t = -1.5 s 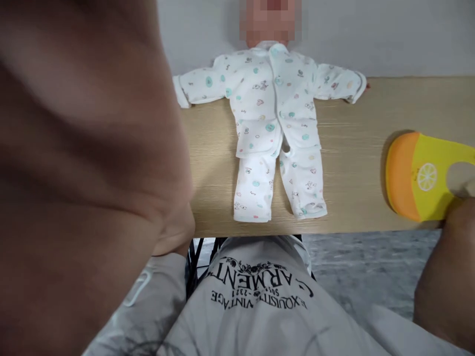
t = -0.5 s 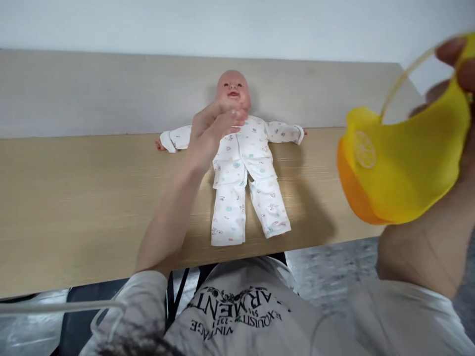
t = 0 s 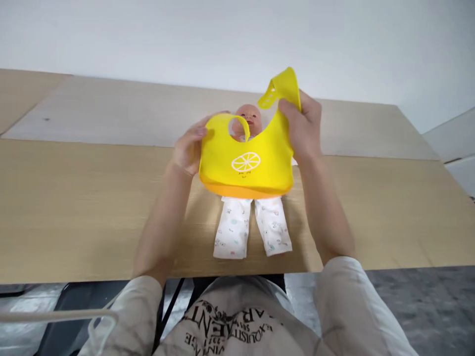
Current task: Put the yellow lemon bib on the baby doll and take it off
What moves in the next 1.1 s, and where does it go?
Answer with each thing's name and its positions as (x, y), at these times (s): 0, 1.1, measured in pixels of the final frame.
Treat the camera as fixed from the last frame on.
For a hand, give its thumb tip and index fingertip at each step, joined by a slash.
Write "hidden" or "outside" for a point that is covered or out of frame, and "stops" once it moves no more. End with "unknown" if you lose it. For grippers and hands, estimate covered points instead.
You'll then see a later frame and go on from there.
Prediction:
yellow lemon bib: (246, 162) (246, 151)
left hand: (218, 125)/(226, 117) (227, 129)/(231, 121)
right hand: (280, 100)/(282, 110) (274, 111)/(270, 108)

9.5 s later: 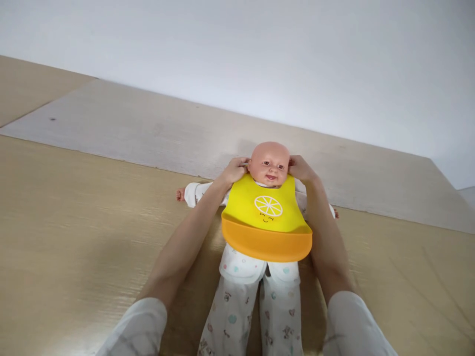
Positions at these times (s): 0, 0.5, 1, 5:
yellow lemon bib: (267, 213) (264, 209) (261, 204) (264, 203)
left hand: (251, 172)/(257, 167) (246, 169)/(254, 166) (245, 169)/(246, 166) (216, 221)/(223, 220)

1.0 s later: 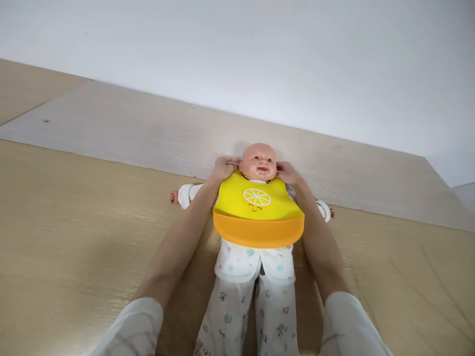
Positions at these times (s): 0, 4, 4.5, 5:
left hand: (241, 169)/(242, 166) (212, 221)/(219, 220) (215, 225)/(220, 222) (219, 222)/(220, 220)

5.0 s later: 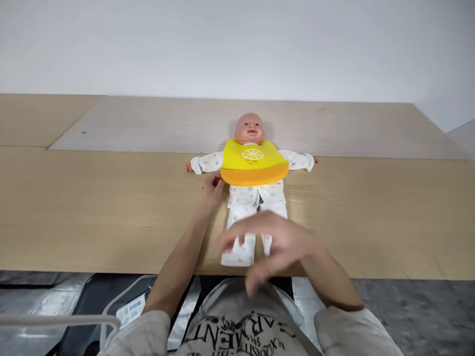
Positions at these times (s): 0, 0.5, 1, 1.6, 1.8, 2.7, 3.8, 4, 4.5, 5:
left hand: (225, 180)/(226, 179) (227, 180)/(223, 166) (230, 182)/(226, 166) (233, 178)/(228, 172) (230, 178)/(228, 171) (225, 177)/(225, 183) (225, 193)/(226, 190) (232, 258)/(236, 248) (237, 257)/(250, 250) (238, 269)/(243, 257)
right hand: (240, 271)/(225, 238) (283, 168)/(286, 166) (278, 182)/(279, 165) (277, 178)/(282, 164) (280, 179)/(283, 163) (283, 175)/(282, 179) (285, 178)/(283, 180) (298, 205)/(298, 209) (306, 231)/(304, 234) (302, 222)/(299, 223)

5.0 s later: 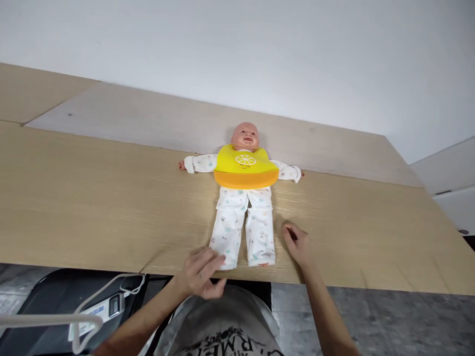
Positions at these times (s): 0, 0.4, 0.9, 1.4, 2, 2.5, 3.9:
yellow lemon bib: (246, 165) (246, 165) (246, 165) (246, 165) (246, 165) (246, 165) (248, 249)
baby doll in white pajamas: (246, 190) (246, 190) (246, 190) (246, 190) (246, 190) (246, 190) (248, 266)
left hand: (220, 272)/(225, 260) (210, 178)/(214, 177) (208, 176)/(208, 179) (218, 178)/(216, 182) (205, 161)/(209, 162) (223, 127)/(231, 139) (243, 194)/(247, 190)
right hand: (285, 229)/(282, 231) (282, 192)/(280, 194) (278, 185)/(278, 189) (277, 185)/(277, 188) (285, 172)/(284, 176) (259, 141)/(253, 147) unknown

